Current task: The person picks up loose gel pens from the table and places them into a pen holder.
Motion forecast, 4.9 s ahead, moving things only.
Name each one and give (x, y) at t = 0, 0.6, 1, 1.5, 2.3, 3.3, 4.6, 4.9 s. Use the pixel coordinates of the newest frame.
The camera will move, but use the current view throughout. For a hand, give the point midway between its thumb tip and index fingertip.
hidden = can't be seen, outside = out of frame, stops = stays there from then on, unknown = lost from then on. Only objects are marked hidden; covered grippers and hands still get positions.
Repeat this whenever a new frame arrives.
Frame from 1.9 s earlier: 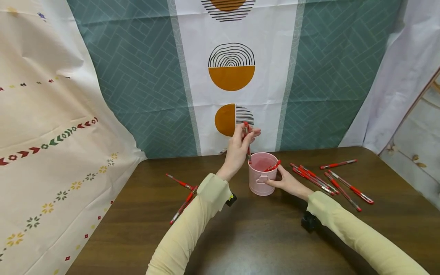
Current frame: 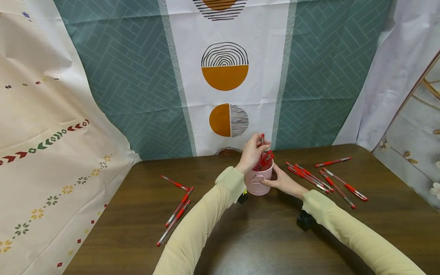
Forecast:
red gel pen: (262, 152) (257, 158) (256, 158) (255, 154) (250, 154) (252, 159) hidden hidden
left hand: (267, 144) (259, 150) (258, 152) (255, 145) (253, 143) (254, 149) (252, 146) (247, 143)

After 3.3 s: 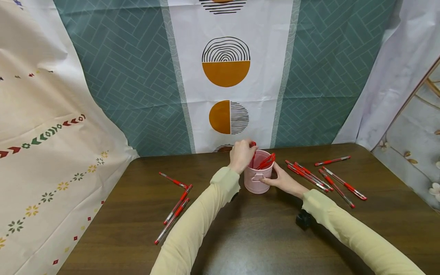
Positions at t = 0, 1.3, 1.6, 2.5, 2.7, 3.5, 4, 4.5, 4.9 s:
left hand: (254, 147) (252, 144) (247, 141) (226, 144) (219, 148) (189, 171) (183, 179) (184, 182) (180, 180)

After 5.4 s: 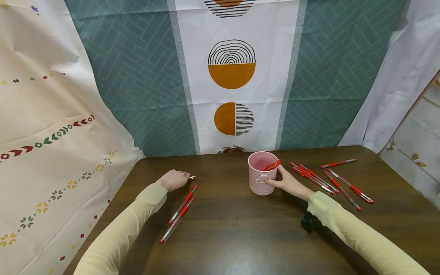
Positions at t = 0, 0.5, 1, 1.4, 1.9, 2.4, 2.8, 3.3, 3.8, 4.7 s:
red gel pen: (175, 179) (170, 178) (169, 177) (169, 177) (171, 175) (180, 170) (186, 159) (190, 158) (201, 153) (223, 144)
left hand: (182, 178) (177, 176) (177, 175) (176, 174) (179, 171) (183, 163) (187, 156) (192, 150) (201, 143) (220, 131)

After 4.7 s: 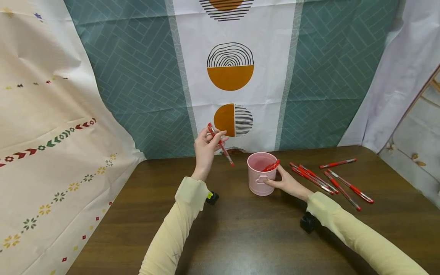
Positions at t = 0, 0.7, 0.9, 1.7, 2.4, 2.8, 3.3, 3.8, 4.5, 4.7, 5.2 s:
red gel pen: (221, 144) (247, 145) (251, 148) (261, 156) (266, 165) (266, 166) (269, 167) (268, 167) hidden hidden hidden
left hand: (219, 132) (245, 135) (251, 137) (266, 151) (269, 168) (267, 171) (267, 171) (261, 159) (244, 151) (241, 148) (231, 146)

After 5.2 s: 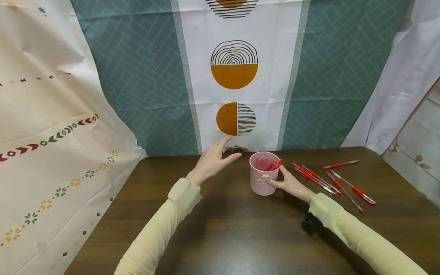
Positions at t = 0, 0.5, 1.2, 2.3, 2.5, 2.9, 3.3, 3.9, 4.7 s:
red gel pen: (189, 200) (189, 200) (189, 200) (189, 200) (185, 204) (188, 203) (188, 200) (186, 197) (177, 189)
red gel pen: (178, 220) (178, 220) (178, 220) (178, 220) (178, 220) (180, 220) (188, 223) (193, 230) (193, 230)
left hand: (234, 145) (227, 150) (210, 161) (192, 183) (191, 185) (190, 189) (188, 191) (188, 195) (183, 182)

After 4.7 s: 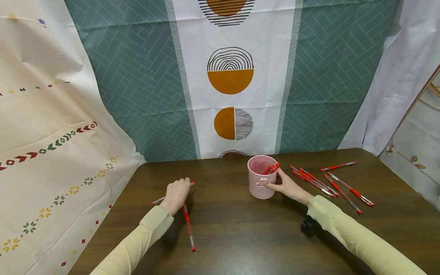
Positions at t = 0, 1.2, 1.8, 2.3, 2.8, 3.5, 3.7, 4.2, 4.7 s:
red gel pen: (173, 194) (195, 167) (207, 161) (215, 160) (224, 153) (240, 147) (245, 146) (254, 150) (259, 155)
left hand: (182, 187) (197, 164) (211, 155) (219, 149) (225, 141) (241, 135) (246, 135) (255, 140) (261, 147)

